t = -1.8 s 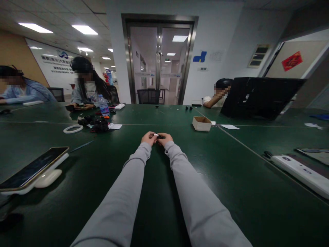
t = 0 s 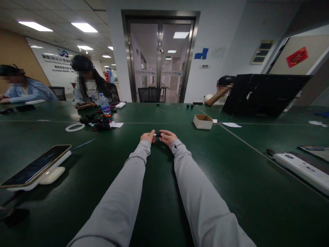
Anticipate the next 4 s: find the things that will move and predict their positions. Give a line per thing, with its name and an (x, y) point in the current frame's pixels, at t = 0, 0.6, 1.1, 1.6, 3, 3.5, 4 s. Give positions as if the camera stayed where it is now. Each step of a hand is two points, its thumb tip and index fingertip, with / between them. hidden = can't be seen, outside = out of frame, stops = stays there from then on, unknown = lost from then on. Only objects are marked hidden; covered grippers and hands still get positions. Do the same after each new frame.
left hand: (154, 130)/(155, 138) (155, 130)/(155, 137) (158, 133)/(156, 132) (155, 132)/(155, 131) unknown

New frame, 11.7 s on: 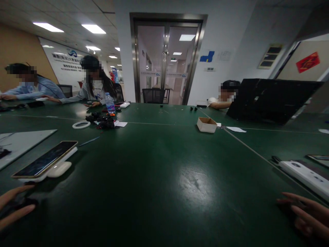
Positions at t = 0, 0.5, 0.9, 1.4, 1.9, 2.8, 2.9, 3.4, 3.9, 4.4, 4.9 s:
small black cylindrical part with metal fitting: hidden (94, 168) (140, 139) (157, 137) (161, 134) stops

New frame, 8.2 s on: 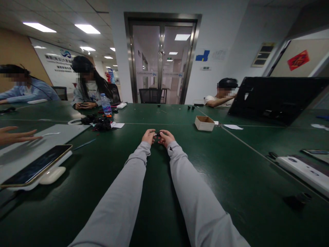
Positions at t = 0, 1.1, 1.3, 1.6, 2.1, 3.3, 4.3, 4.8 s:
small black cylindrical part with metal fitting: (299, 200) (299, 200) (299, 200) (299, 200) (299, 200) (299, 200) (299, 200) (286, 185)

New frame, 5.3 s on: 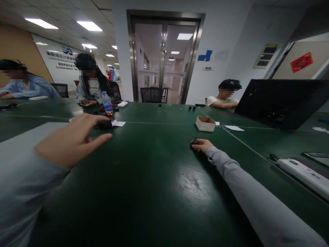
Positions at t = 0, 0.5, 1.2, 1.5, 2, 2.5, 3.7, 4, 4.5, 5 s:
small black cylindrical part with metal fitting: (194, 143) (162, 136) (162, 136) stops
left hand: (121, 139)/(120, 124) (162, 133)/(165, 130) (158, 133)/(155, 133) (158, 133)/(156, 132) (157, 135)/(155, 133) (156, 133)/(155, 133) (155, 131)/(155, 136) stops
right hand: (191, 146)/(192, 143) (158, 140)/(159, 137) (159, 140)/(158, 134) (160, 139)/(158, 134) (161, 136)/(160, 132) (161, 135)/(161, 132) (161, 137)/(161, 132) (161, 137)/(161, 132) (161, 137)/(161, 132) (161, 134)/(162, 132)

